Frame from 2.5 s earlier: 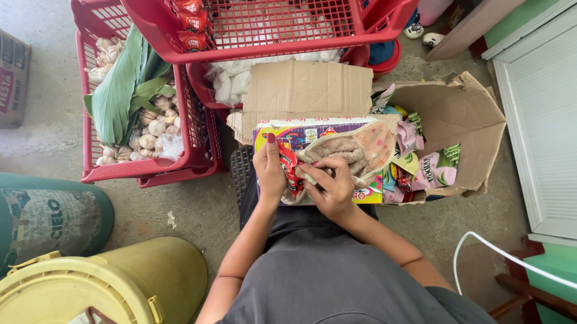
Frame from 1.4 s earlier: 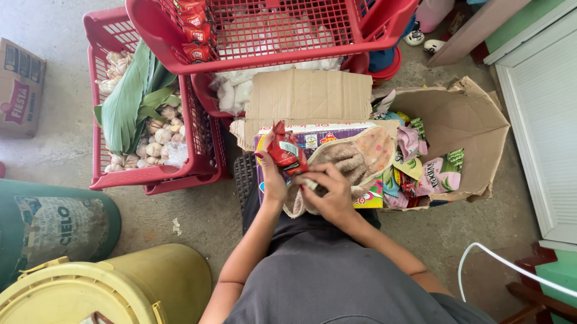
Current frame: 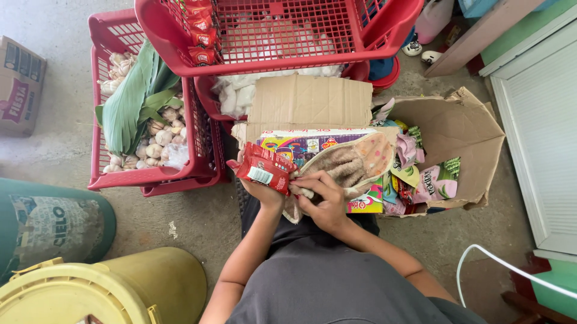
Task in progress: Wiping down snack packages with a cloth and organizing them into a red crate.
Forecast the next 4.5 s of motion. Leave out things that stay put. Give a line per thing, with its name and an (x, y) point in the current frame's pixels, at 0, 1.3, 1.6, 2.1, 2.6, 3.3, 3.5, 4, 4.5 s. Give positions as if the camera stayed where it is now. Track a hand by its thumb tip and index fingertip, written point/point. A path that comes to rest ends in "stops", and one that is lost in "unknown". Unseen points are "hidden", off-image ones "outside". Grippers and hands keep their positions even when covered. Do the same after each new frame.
red snack packet: (266, 169) (277, 175) (272, 174) (278, 171) (311, 185) (298, 182) (287, 165) (274, 143) (317, 85)
beige dotted cloth: (344, 168) (354, 170) (353, 169) (354, 169) (365, 170) (361, 171) (356, 171) (381, 185) (381, 185)
left hand: (231, 167)/(254, 148) (239, 171)/(263, 165) (236, 169)/(259, 161) (245, 164)/(263, 154) (295, 157)/(309, 164) (282, 152)/(299, 156) (270, 148)/(288, 148) (246, 128)/(268, 122) (281, 78)/(279, 44)
right hand: (300, 194)/(297, 181) (305, 189)/(308, 180) (305, 195)/(307, 184) (319, 191)/(321, 182) (327, 167)/(326, 154) (312, 179)/(307, 163) (306, 191)/(304, 175) (322, 173)/(330, 141) (313, 116)/(327, 70)

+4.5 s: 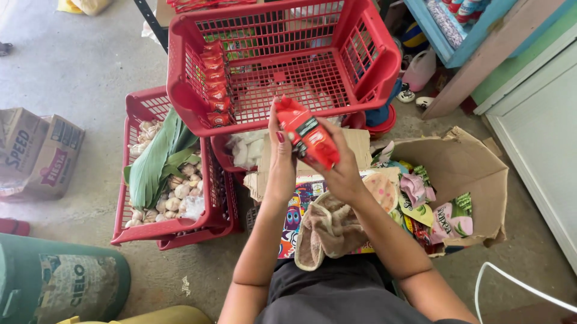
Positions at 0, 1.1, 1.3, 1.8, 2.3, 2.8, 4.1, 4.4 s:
red snack packet: (307, 133) (320, 200) (322, 201) (329, 225) (332, 230) (317, 220) (324, 208) (325, 209)
left hand: (276, 130)/(274, 104) (310, 195)/(308, 194) (312, 205)/(306, 190) (312, 224)/(307, 222) (314, 229)/(302, 226) (318, 227)/(317, 206) (316, 223)/(321, 202) (313, 223)/(316, 202)
right hand: (306, 159)/(314, 121) (335, 189)/(330, 188) (338, 196)/(337, 183) (343, 222)/(345, 215) (348, 216)/(354, 210) (343, 216)/(335, 187) (331, 223)/(343, 208) (340, 215)/(348, 205)

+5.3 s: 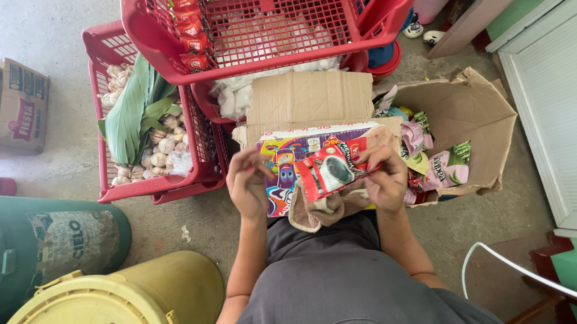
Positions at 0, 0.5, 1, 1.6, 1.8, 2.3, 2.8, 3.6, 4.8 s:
red snack packet: (332, 168) (327, 172) (308, 116) (236, 16) (215, 24) (200, 29) (200, 44) (204, 53) (205, 60)
left hand: (258, 171)/(265, 151) (314, 190)/(314, 163) (265, 142)/(260, 108) (198, 57)/(201, 46) (200, 57)/(201, 45) (199, 47)/(201, 47) (201, 47)/(202, 45) (206, 53)/(202, 42) (197, 53)/(157, 24)
right hand: (365, 174)/(368, 168) (350, 173)/(350, 137) (327, 116)/(324, 99) (254, 25)/(254, 3) (236, 35)/(233, 11) (221, 47)/(212, 26) (218, 56)/(208, 41) (218, 52)/(213, 48) (234, 20)/(236, 31)

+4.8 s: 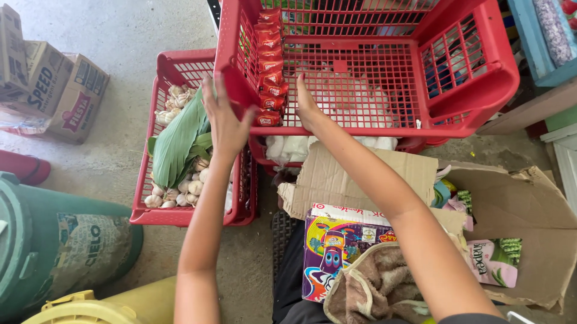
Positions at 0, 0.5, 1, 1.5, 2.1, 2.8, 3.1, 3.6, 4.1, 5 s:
left hand: (257, 109)/(227, 78) (245, 104)/(213, 84) (293, 122)/(289, 93) (299, 119)/(291, 90) (298, 112)/(295, 88) (295, 115)/(293, 96) (288, 113)/(292, 89) (295, 112)/(293, 97) (261, 77)/(262, 59) (235, 71)/(231, 55)
right hand: (297, 76)/(293, 81) (285, 75)/(273, 78) (308, 65)/(291, 63) (298, 64)/(281, 63) (303, 66)/(289, 70) (301, 61)/(280, 66) (310, 59)/(295, 65) (303, 58)/(293, 66) (302, 76)/(293, 85) (299, 71)/(282, 75)

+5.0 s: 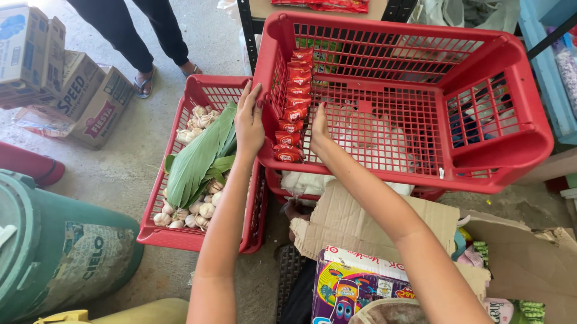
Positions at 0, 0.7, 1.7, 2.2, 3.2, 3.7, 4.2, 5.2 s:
beige dotted cloth: (388, 313) (388, 313) (388, 313) (388, 313) (388, 313) outside outside outside
red snack packet: hidden hidden hidden hidden hidden outside outside (478, 313)
left hand: (260, 100)/(258, 84) (260, 101)/(260, 86) (258, 104)/(259, 88) (260, 104)/(261, 89) (357, 320)/(377, 299) outside outside outside
right hand: (322, 102)/(303, 103) (313, 95)/(295, 99) (323, 75)/(318, 71) (320, 74)/(311, 70) (561, 214)/(561, 204) (399, 323)/(401, 316) (406, 312)/(405, 313) (465, 319)/(469, 318)

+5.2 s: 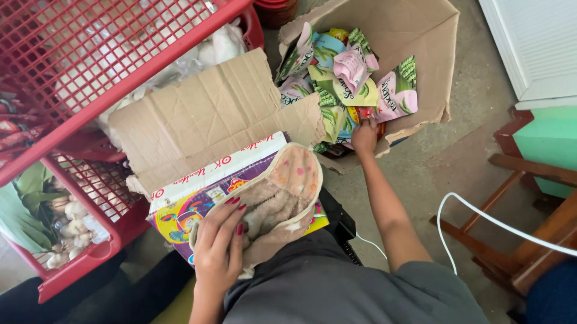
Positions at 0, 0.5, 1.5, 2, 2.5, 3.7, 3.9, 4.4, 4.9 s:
beige dotted cloth: (266, 202) (232, 267) (182, 279) (186, 280) (188, 279) (162, 307) (157, 323) (164, 316) (182, 299)
red snack packet: (364, 117) (292, 136) (146, 233) (133, 250) (149, 265) (137, 279) (130, 259) (131, 260) (142, 259)
left hand: (239, 231)/(241, 212) (189, 283)/(187, 200) (133, 239)/(154, 215) (124, 247)/(140, 224) (139, 258)/(155, 228) (140, 273)/(143, 263) (140, 263)/(141, 253) (136, 266)/(140, 255) (121, 258)/(124, 249)
right hand: (357, 131)/(363, 125) (316, 202)/(317, 177) (184, 296)/(168, 269) (182, 293)/(156, 293) (181, 289)/(155, 287) (152, 308)/(120, 303) (151, 323)/(115, 323) (160, 315)/(124, 317) (178, 302)/(146, 303)

